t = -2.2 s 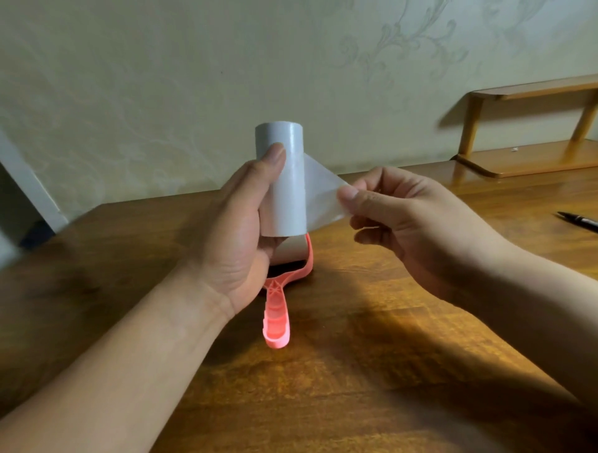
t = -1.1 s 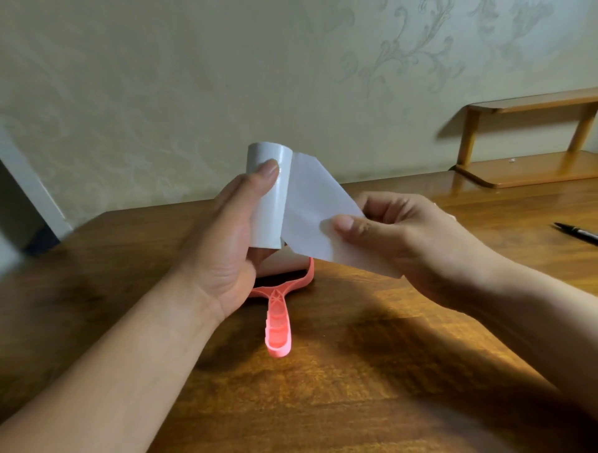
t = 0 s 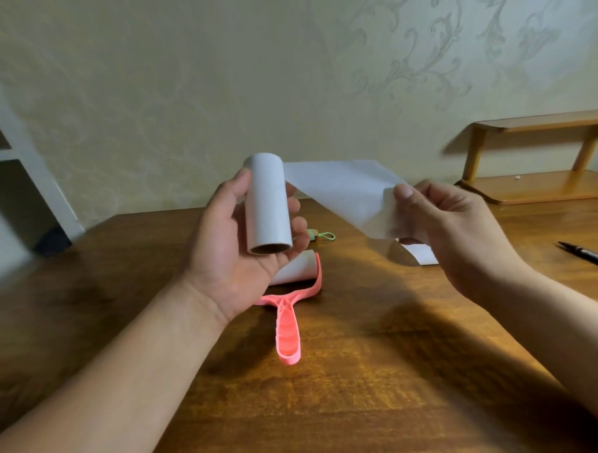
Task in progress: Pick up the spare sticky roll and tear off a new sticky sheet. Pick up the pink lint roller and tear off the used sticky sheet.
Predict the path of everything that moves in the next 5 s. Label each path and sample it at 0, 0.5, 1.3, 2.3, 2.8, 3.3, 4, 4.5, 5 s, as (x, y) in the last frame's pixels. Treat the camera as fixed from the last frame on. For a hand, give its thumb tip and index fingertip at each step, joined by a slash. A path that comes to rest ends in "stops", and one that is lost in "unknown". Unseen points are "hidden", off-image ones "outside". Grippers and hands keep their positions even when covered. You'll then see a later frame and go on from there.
white spare sticky roll: (267, 204) (277, 212) (332, 244) (350, 263) (336, 249) (348, 264) stops
pink lint roller: (287, 297) (287, 297) (287, 297) (277, 289) (303, 253) (316, 254) (352, 259) (366, 243) (345, 260)
clean white sticky sheet: (353, 196) (413, 238) (505, 243) stops
left hand: (256, 172)/(296, 190) (254, 170)/(296, 193) (319, 193)/(355, 232) (280, 265)/(271, 254) (285, 209)/(306, 230) (295, 220)/(317, 230) (351, 256)/(326, 194) (301, 203)/(347, 224) (334, 235)/(341, 223)
right hand: (402, 187)/(400, 217) (425, 222)/(425, 235) (349, 229)/(328, 196) (349, 271)/(367, 242) (331, 254)/(335, 242) (364, 209)/(338, 229) (359, 220)/(343, 222) (372, 208)/(365, 219) (364, 236)/(355, 227)

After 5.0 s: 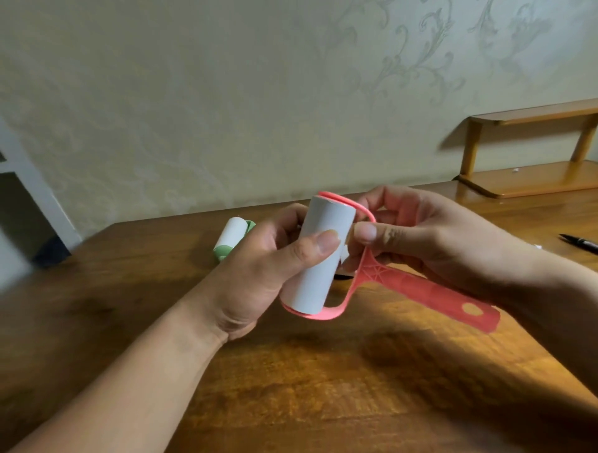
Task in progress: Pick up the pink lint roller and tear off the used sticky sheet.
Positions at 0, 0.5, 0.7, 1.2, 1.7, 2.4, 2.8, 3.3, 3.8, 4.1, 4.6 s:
pink lint roller: (341, 262) (321, 239) (317, 241) (323, 226) (329, 204) (326, 205) (340, 217) (339, 228) (348, 220) (350, 229) (352, 215)
left hand: (329, 236)/(337, 223) (286, 179)/(342, 211) (289, 185)/(344, 212) (303, 188)/(342, 196) (314, 205)/(318, 191) (335, 194)/(320, 181) (319, 207)/(334, 203) (310, 212)/(334, 200) (323, 199)/(316, 164) (323, 198)/(320, 176) (308, 191)/(308, 182)
right hand: (360, 236)/(352, 227) (358, 230)/(355, 233) (353, 232)/(359, 237) (379, 194)/(381, 182) (364, 200)/(345, 204) (359, 214)/(344, 210) (361, 206)/(358, 214) (352, 216)/(351, 216) (346, 223)/(335, 200) (349, 218)/(323, 209) (340, 227)/(325, 189)

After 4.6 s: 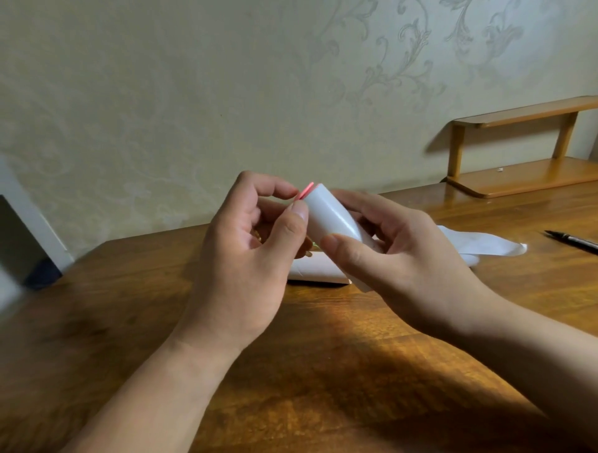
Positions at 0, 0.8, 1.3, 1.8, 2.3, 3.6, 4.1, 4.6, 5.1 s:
pink lint roller: (335, 229) (335, 224) (333, 230) (334, 232) (333, 227) (331, 228) (331, 235) (347, 219) (313, 198)
used white sticky sheet: hidden hidden hidden hidden hidden (292, 216) (294, 209) (318, 177) (348, 142)
left hand: (296, 204)/(296, 194) (291, 201)/(290, 191) (282, 215)/(287, 206) (306, 191)/(287, 222) (291, 209)/(297, 218) (284, 223)/(291, 237) (290, 209)/(296, 213) (326, 220)/(308, 203) (295, 209)/(290, 189)
right hand: (329, 237)/(312, 200) (323, 247)/(317, 190) (321, 251)/(312, 198) (313, 256)/(325, 198) (314, 253)/(334, 191) (312, 258)/(336, 191) (313, 254)/(338, 206) (352, 209)/(332, 206) (377, 170)/(387, 172)

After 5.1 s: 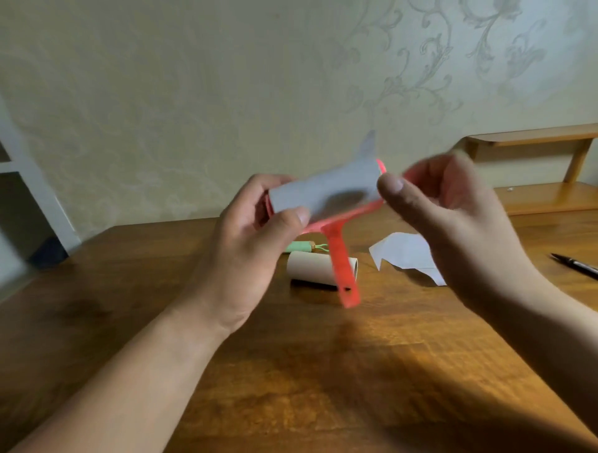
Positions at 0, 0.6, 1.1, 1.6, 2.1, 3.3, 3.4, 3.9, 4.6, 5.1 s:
pink lint roller: (327, 201) (319, 230) (318, 234) (299, 244) (293, 252) (317, 265) (320, 267) (311, 264) (300, 251) (324, 269)
used white sticky sheet: (366, 149) (391, 223) (361, 230) (351, 235) (352, 233) (367, 242) (365, 244) (367, 231) (431, 208) (413, 225)
left hand: (309, 211)/(305, 190) (306, 210)/(278, 186) (332, 219)/(295, 223) (264, 203)/(269, 232) (266, 208)/(262, 241) (307, 228)/(289, 250) (309, 226)/(290, 250) (299, 223)/(284, 249) (285, 204)/(281, 233) (313, 232)/(291, 250)
right hand: (393, 179)/(401, 182) (362, 221)/(363, 231) (377, 210)/(371, 228) (384, 206)/(376, 222) (405, 199)/(398, 212) (378, 215)/(365, 230) (355, 237)/(353, 251) (372, 226)/(366, 242) (414, 225)/(405, 211) (387, 220)/(385, 230)

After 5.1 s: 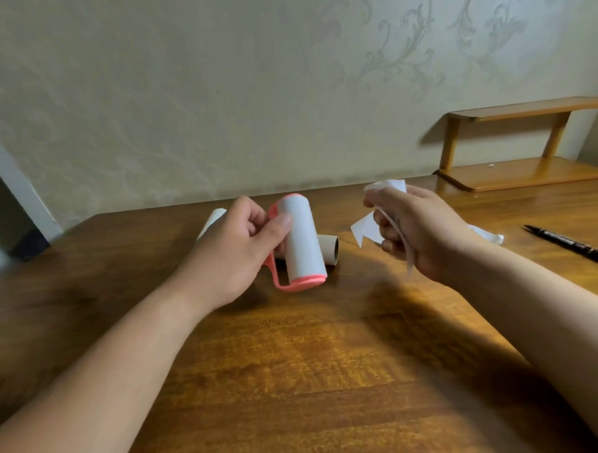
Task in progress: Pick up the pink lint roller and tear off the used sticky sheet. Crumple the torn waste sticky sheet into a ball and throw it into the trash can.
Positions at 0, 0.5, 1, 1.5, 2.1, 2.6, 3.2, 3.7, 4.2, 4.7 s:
pink lint roller: (297, 243) (310, 309) (312, 314) (312, 314) (312, 314) (312, 314) (312, 314) (312, 314) hidden hidden
clean white sticky sheet: (368, 230) (368, 230) (368, 230) (381, 233) (360, 256) (329, 221) (306, 211) outside outside outside
used white sticky sheet: (391, 201) (370, 216) (311, 202) (303, 214) (329, 213) (293, 201) (302, 203) outside outside outside
left hand: (290, 210)/(271, 229) (324, 261)/(311, 253) (307, 208)/(310, 179) (303, 213)/(304, 183) (360, 255)/(330, 175) (292, 209)/(300, 194) (329, 218)/(310, 195) outside outside outside
right hand: (365, 197)/(363, 206) (372, 214)/(370, 203) (350, 168)/(317, 215) (383, 237)/(377, 232) (335, 228)/(319, 228) (319, 206)/(308, 198) (315, 204)/(289, 212) outside outside outside

